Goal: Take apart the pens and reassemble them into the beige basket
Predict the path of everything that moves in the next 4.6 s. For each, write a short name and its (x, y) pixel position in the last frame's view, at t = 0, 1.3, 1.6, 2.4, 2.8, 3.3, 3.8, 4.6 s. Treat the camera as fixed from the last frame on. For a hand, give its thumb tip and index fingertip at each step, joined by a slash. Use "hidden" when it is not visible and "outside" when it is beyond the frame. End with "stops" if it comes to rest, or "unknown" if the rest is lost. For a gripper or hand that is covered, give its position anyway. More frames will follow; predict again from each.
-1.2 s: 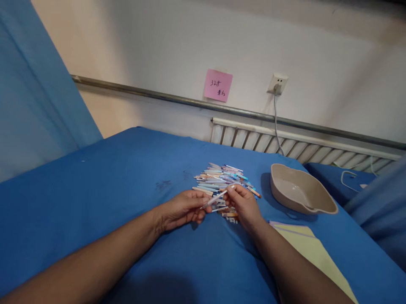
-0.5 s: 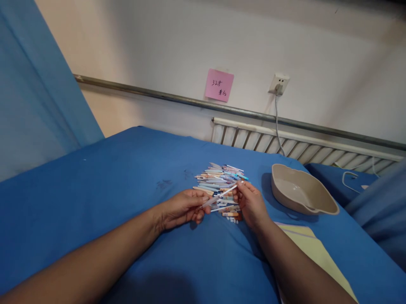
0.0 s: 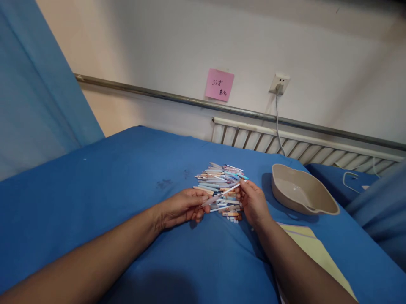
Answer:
translucent pen barrel: (210, 201) (213, 202) (210, 195) (205, 188) (200, 183) (195, 180) (197, 179) (203, 186)
white pen refill: (231, 188) (223, 191) (221, 186) (212, 175) (208, 169) (204, 167) (204, 168) (214, 177)
pale pink pen body: hidden hidden hidden hidden hidden (239, 187) (64, 9) hidden
left hand: (209, 197)/(214, 201) (214, 207)/(215, 207) (212, 198)/(213, 197) (205, 189)/(209, 190) (201, 183)/(205, 182) (197, 181)/(200, 180) (198, 181)/(199, 180) (205, 188)/(205, 189)
right hand: (241, 181)/(240, 188) (231, 188)/(226, 191) (236, 191)/(237, 194) (229, 216)/(227, 213) (237, 193)/(235, 195) (241, 190)/(237, 191) (254, 186)/(253, 189) (243, 194)/(244, 195)

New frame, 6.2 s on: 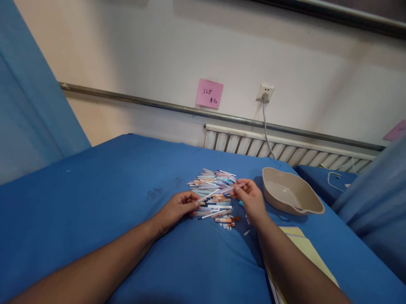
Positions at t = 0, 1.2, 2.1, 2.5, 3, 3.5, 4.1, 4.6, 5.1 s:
white pen refill: (212, 193) (212, 193) (211, 191) (215, 196) (214, 197) (210, 203) (211, 202) hidden hidden
pale pink pen body: (232, 187) (230, 188) (237, 181) (239, 187) (236, 190) (225, 200) stops
left hand: (203, 204)/(202, 204) (203, 203)/(202, 203) (201, 201)/(201, 202) (205, 206)/(205, 205) (205, 206)/(204, 206) (204, 208)/(206, 207) (204, 206)/(205, 200) (201, 197)/(202, 192) (201, 196)/(202, 202)
right hand: (235, 186)/(238, 183) (238, 185)/(239, 185) (236, 186)/(234, 185) (234, 186)/(235, 191) (234, 189)/(235, 193) (220, 203)/(223, 202) stops

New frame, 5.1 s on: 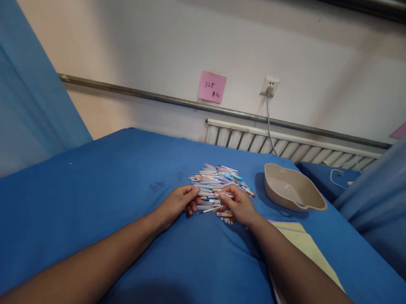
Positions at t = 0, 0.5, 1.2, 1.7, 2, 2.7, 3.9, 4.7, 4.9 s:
translucent pen barrel: (204, 194) (204, 195) (206, 200) (208, 200) (208, 197) (210, 193) (275, 180) (279, 186) (280, 189)
pale pink pen body: (224, 194) (224, 195) (226, 192) (226, 191) (224, 189) (230, 188) (285, 184) (290, 192) (292, 194)
left hand: (202, 190)/(203, 196) (204, 196)/(203, 190) (208, 203)/(206, 200) (209, 204)/(206, 201) (209, 203)/(206, 196) (207, 200)/(206, 198) (207, 196)/(208, 197) (200, 191)/(201, 188) (196, 187)/(196, 185)
right hand: (220, 196)/(221, 196) (220, 197)/(221, 197) (219, 195)/(222, 194) (219, 194)/(223, 194) (220, 193)/(222, 194) (230, 186)/(230, 188) (283, 183)/(283, 184) (272, 169)/(270, 172) (236, 180)/(234, 183)

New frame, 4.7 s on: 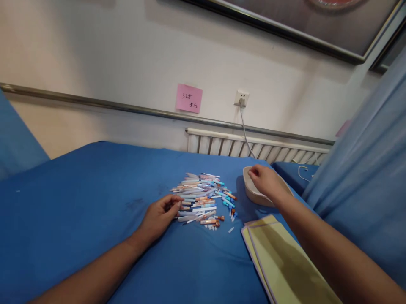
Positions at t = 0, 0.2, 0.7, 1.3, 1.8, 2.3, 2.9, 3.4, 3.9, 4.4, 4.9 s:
pale pink pen body: (266, 193) (267, 195) (271, 201) stops
translucent pen barrel: hidden hidden (185, 220) (185, 220) (187, 219) (191, 218) (183, 207) (180, 202) (179, 201) (176, 197) (180, 200)
white refill with dark tip: (195, 219) (195, 219) (195, 219) (195, 219) (195, 220) (196, 221) (196, 218) (194, 221) (197, 218) (202, 220) (216, 196)
left hand: (182, 204)/(184, 201) (178, 201)/(179, 199) (174, 196)/(174, 195) (181, 207)/(183, 207) (187, 222)/(192, 216) (188, 223)/(192, 220) (186, 209)/(189, 209) (183, 202)/(183, 202) (181, 201)/(179, 198) (179, 199)/(177, 198) (183, 203)/(183, 201)
right hand: (249, 174)/(248, 177) (217, 189)/(216, 191) (211, 208)/(207, 204) (211, 204)/(209, 205) (204, 220)/(202, 217) (206, 223)/(206, 219) (213, 211)/(212, 211) (208, 219)/(204, 218) (211, 220)/(206, 218) (211, 217)/(212, 219) (221, 201)/(222, 205)

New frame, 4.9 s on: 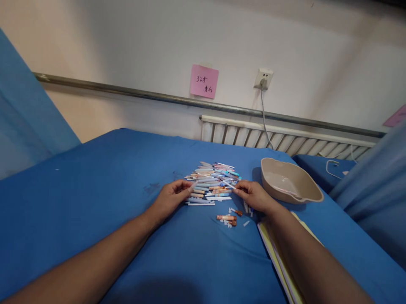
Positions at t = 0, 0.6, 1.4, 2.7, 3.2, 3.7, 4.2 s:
translucent pen barrel: (193, 187) (201, 194) (198, 196) (200, 208) (194, 202) stops
white refill with dark tip: (230, 186) (223, 194) (214, 200) (211, 206) (218, 202) (214, 200) (211, 200)
left hand: (196, 190)/(196, 188) (202, 197)/(203, 197) (201, 201)/(200, 201) (203, 209)/(204, 211) (201, 203)/(200, 207) stops
right hand: (235, 191)/(236, 195) (232, 198)/(230, 197) (226, 205)/(224, 206) (215, 204)/(216, 205) (220, 213)/(221, 202) (221, 204)/(214, 200) (219, 204)/(213, 200)

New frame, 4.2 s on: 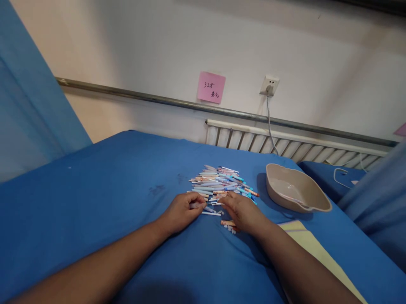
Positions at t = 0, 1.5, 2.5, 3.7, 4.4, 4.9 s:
translucent pen barrel: (198, 204) (198, 206) (199, 209) (207, 209) stops
right hand: (224, 208)/(217, 203) (223, 209)/(217, 206) (224, 219)/(209, 210) (223, 214)/(212, 205) stops

